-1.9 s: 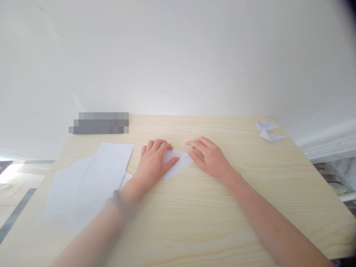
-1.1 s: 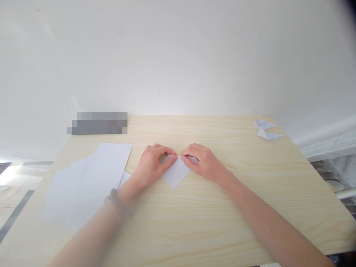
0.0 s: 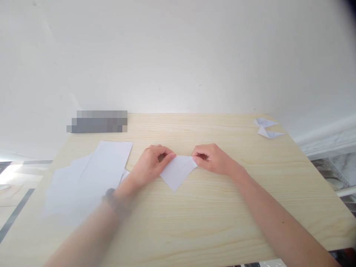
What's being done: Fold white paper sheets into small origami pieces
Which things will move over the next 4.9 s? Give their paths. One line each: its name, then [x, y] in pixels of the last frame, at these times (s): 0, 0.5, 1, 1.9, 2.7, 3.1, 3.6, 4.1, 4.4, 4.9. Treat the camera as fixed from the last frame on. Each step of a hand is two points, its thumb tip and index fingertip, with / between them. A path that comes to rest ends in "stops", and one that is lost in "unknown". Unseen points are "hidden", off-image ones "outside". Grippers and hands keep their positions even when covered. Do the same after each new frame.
white origami paper with folded flaps: [177, 170] [180, 171] [188, 168] [184, 144] stops
left hand: [176, 155]/[175, 161] [176, 156]/[176, 162] [176, 159]/[180, 154] [176, 161]/[182, 152] [183, 168]/[183, 151] [182, 168]/[185, 150] [184, 171]/[188, 152] [183, 172]/[191, 156] stops
right hand: [198, 160]/[198, 164] [191, 158]/[193, 164] [197, 156]/[200, 162] [192, 152]/[189, 155] [195, 157]/[193, 159] [192, 147]/[194, 151] [195, 149]/[195, 152] [195, 149]/[197, 154] stops

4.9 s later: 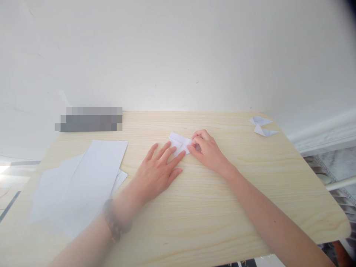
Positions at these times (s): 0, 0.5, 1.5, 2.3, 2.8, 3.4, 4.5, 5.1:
left hand: [181, 170]/[186, 153] [180, 170]/[186, 155] [179, 169]/[183, 157] [176, 170]/[183, 162] [176, 169]/[183, 163] [175, 170]/[183, 162] [177, 169]/[185, 163] [178, 170]/[185, 165]
right hand: [191, 146]/[195, 151] [190, 147]/[195, 149] [192, 152]/[192, 141] [187, 157]/[188, 141] [201, 152]/[189, 133] [190, 156]/[186, 134] [193, 149]/[188, 135] [192, 151]/[187, 133]

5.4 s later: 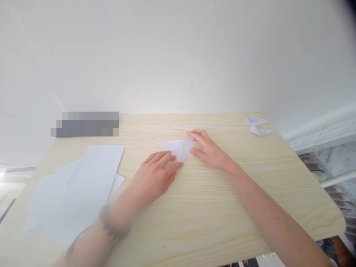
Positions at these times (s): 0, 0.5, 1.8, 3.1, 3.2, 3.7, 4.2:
white origami paper with folded flaps: [179, 149] [177, 151] [177, 155] [177, 155] [176, 155] [177, 158] [176, 160]
left hand: [175, 171]/[182, 167] [172, 161]/[171, 147] [172, 164]/[173, 152] [169, 159]/[165, 161] [168, 157]/[165, 156] [172, 159]/[168, 148] [172, 161]/[169, 155]
right hand: [192, 149]/[185, 134] [181, 161]/[181, 142] [186, 154]/[183, 157] [191, 153]/[190, 154] [187, 155]/[186, 151] [187, 158]/[188, 157] [181, 161]/[182, 159]

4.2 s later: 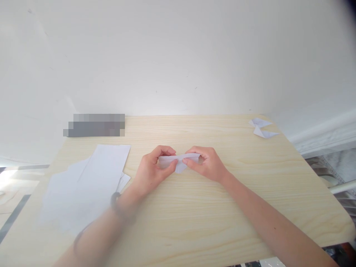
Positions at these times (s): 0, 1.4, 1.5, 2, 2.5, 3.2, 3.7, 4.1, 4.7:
white origami paper with folded flaps: [180, 161] [186, 162] [183, 165] [181, 166] [179, 167] [184, 165] [185, 158] [182, 152] [180, 153]
left hand: [176, 162]/[174, 155] [179, 167]/[181, 160] [181, 167]/[182, 166] [179, 165]/[177, 167] [175, 162]/[172, 165] [173, 166]/[175, 174] [172, 163]/[180, 158] [167, 157]/[173, 155] [170, 158]/[173, 153]
right hand: [185, 162]/[186, 160] [190, 163]/[193, 164] [188, 165]/[190, 167] [192, 166]/[201, 171] [203, 164]/[201, 172] [193, 162]/[202, 170] [195, 158]/[199, 164] [199, 153]/[193, 153] [193, 152]/[192, 156]

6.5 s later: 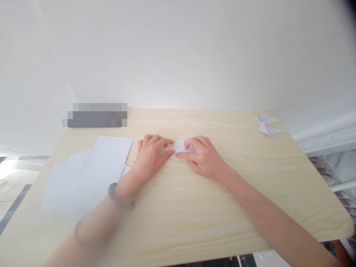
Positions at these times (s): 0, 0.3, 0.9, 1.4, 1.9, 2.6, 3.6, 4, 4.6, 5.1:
left hand: [173, 151]/[174, 144] [172, 151]/[174, 143] [172, 150]/[175, 145] [178, 156]/[181, 150] [178, 152]/[180, 151] [173, 149]/[175, 152] [175, 147]/[173, 135] [177, 151]/[177, 145] [173, 152]/[181, 147] [175, 153]/[182, 149]
right hand: [188, 156]/[178, 158] [197, 152]/[188, 158] [210, 148]/[204, 154] [195, 151]/[189, 150] [189, 151]/[186, 151] [198, 149]/[194, 151] [196, 151]/[193, 141] [195, 149]/[194, 149] [194, 152]/[191, 153] [192, 154]/[190, 154]

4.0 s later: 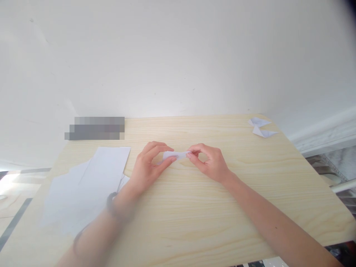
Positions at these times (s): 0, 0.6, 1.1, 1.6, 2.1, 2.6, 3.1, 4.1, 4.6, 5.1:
white origami paper with folded flaps: [177, 155] [180, 155] [180, 156] [180, 155] [176, 154] [179, 152] [180, 150] [177, 153] [171, 161] [166, 174]
left hand: [173, 158]/[173, 153] [169, 159]/[176, 154] [171, 161]/[178, 156] [172, 162]/[179, 157] [173, 162]/[175, 156] [174, 165]/[182, 159] [170, 161]/[179, 155] [173, 160]/[174, 155] [177, 162]/[179, 160] [176, 161]/[177, 164]
right hand: [191, 156]/[189, 156] [189, 159]/[187, 159] [187, 160]/[185, 161] [187, 161]/[185, 155] [190, 158]/[185, 154] [188, 159]/[184, 158] [190, 155]/[186, 156] [191, 156]/[183, 155] [187, 161]/[184, 160] [188, 164]/[181, 164]

